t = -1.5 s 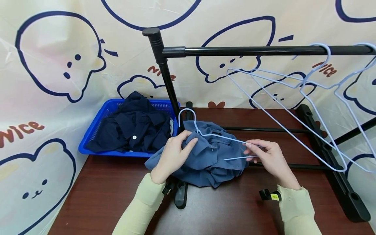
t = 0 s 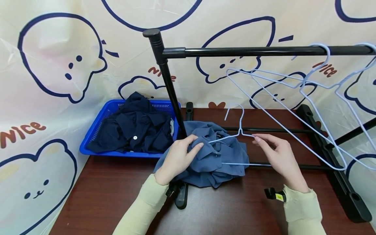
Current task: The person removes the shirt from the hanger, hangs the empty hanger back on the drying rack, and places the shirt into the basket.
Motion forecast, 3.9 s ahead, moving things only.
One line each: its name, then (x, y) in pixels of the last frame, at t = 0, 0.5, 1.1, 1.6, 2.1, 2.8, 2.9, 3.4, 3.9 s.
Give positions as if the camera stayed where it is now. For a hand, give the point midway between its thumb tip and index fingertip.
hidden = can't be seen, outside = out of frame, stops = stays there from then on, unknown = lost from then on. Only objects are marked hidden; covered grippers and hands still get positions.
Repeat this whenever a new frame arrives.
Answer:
light blue wire hanger: (240, 146) (245, 154) (257, 156) (285, 150) (295, 149) (304, 149) (305, 149) (310, 149) (321, 150)
left hand: (198, 144) (203, 149) (197, 143) (189, 140) (188, 127) (198, 93) (200, 84) (218, 49) (225, 50)
right hand: (251, 137) (241, 136) (256, 135) (288, 133) (300, 133) (310, 134) (311, 133) (316, 133) (331, 137)

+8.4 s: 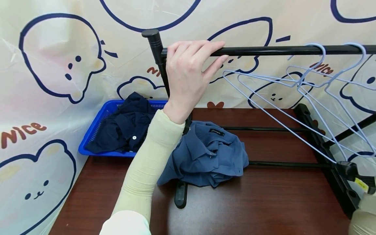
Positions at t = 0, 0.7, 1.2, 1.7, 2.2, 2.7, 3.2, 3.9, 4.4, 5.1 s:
blue-gray collared shirt: (204, 155) (204, 155) (204, 155) (204, 155) (204, 155) (204, 155) (205, 154) (204, 154) (206, 155) (223, 160)

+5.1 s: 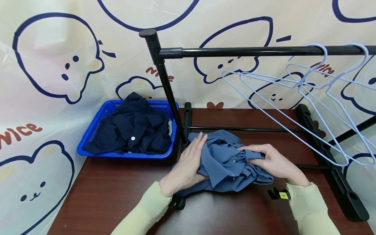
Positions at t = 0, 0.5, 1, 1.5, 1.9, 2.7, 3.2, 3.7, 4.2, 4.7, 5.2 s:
blue-gray collared shirt: (222, 162) (222, 160) (220, 157) (198, 147) (141, 124) (111, 100) (128, 125) (128, 125) (127, 126) (132, 127) (132, 128)
left hand: (205, 158) (211, 157) (206, 148) (177, 138) (120, 111) unknown
right hand: (237, 153) (230, 149) (226, 148) (202, 141) (153, 121) (130, 103) (139, 120) (141, 119) (143, 117) (140, 129) (145, 135)

